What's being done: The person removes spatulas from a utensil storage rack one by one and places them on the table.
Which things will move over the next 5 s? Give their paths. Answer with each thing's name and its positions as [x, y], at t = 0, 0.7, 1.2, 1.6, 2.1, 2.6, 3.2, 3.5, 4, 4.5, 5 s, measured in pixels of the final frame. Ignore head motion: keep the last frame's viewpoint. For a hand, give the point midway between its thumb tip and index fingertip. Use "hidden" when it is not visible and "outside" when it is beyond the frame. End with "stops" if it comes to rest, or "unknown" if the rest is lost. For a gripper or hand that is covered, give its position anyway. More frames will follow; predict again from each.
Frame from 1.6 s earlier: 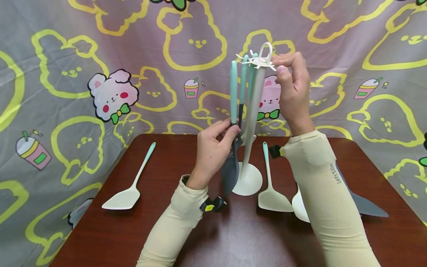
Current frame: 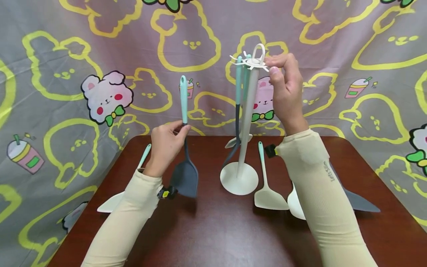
dark gray spatula with teal handle: [185, 139] [171, 145] [166, 155] [163, 161] [160, 166] [158, 171] [157, 173] stops
left hand: [189, 125] [173, 132] [169, 144] [165, 150] [161, 156] [160, 161] [160, 165] [159, 167] stops

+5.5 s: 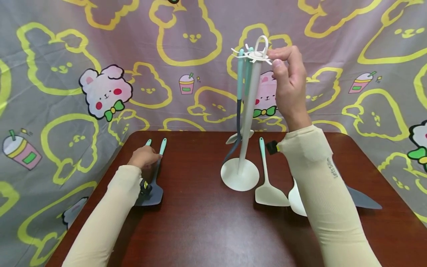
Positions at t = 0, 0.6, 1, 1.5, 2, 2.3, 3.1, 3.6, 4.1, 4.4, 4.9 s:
left hand: [157, 162] [170, 132] [184, 118] [201, 124] [203, 131] [204, 133] [205, 137] [207, 138] [212, 140] stops
right hand: [273, 59] [273, 58] [272, 56] [261, 55] [257, 57] [272, 56] [269, 56] [274, 55] [275, 59] stops

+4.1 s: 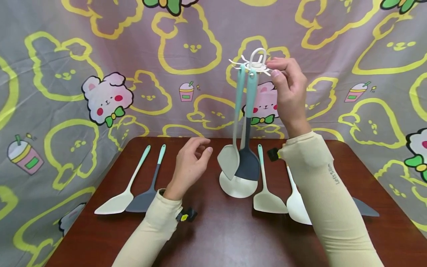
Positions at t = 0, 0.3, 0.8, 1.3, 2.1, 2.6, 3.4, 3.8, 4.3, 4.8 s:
left hand: [210, 146] [211, 146] [211, 143] [211, 133] [220, 118] [232, 118] [241, 117] stops

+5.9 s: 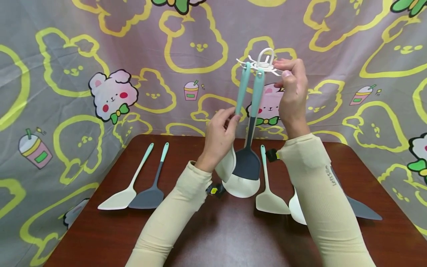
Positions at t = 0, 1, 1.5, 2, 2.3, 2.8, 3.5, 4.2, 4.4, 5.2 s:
white spatula with teal handle: [235, 123] [232, 121] [229, 120] [215, 121] [206, 128] [196, 144] [189, 161] [185, 168] [186, 169] [186, 172]
left hand: [240, 114] [237, 112] [233, 111] [218, 113] [209, 119] [198, 133] [192, 148] [187, 156] [187, 158] [187, 162]

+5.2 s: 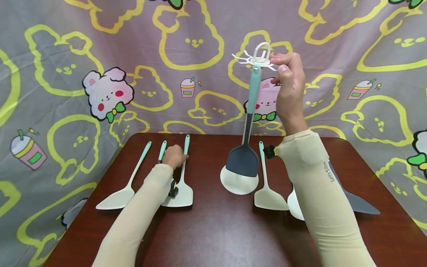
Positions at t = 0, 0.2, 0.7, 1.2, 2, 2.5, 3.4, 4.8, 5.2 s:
left hand: [185, 160] [184, 162] [183, 161] [184, 162] [186, 150] [206, 128] [223, 124] [253, 116] [252, 118]

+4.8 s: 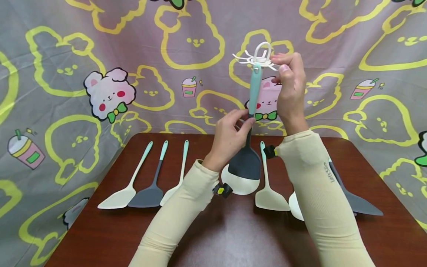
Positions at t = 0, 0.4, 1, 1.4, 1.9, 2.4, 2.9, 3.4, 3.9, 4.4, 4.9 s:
wide dark gray spatula with teal handle: [250, 123] [249, 125] [247, 126] [246, 125] [244, 125] [243, 126] [242, 126] [237, 128] [221, 134] [216, 146] [212, 156]
left hand: [254, 116] [253, 118] [252, 119] [251, 118] [249, 118] [248, 119] [248, 119] [241, 121] [225, 126] [218, 134] [214, 142]

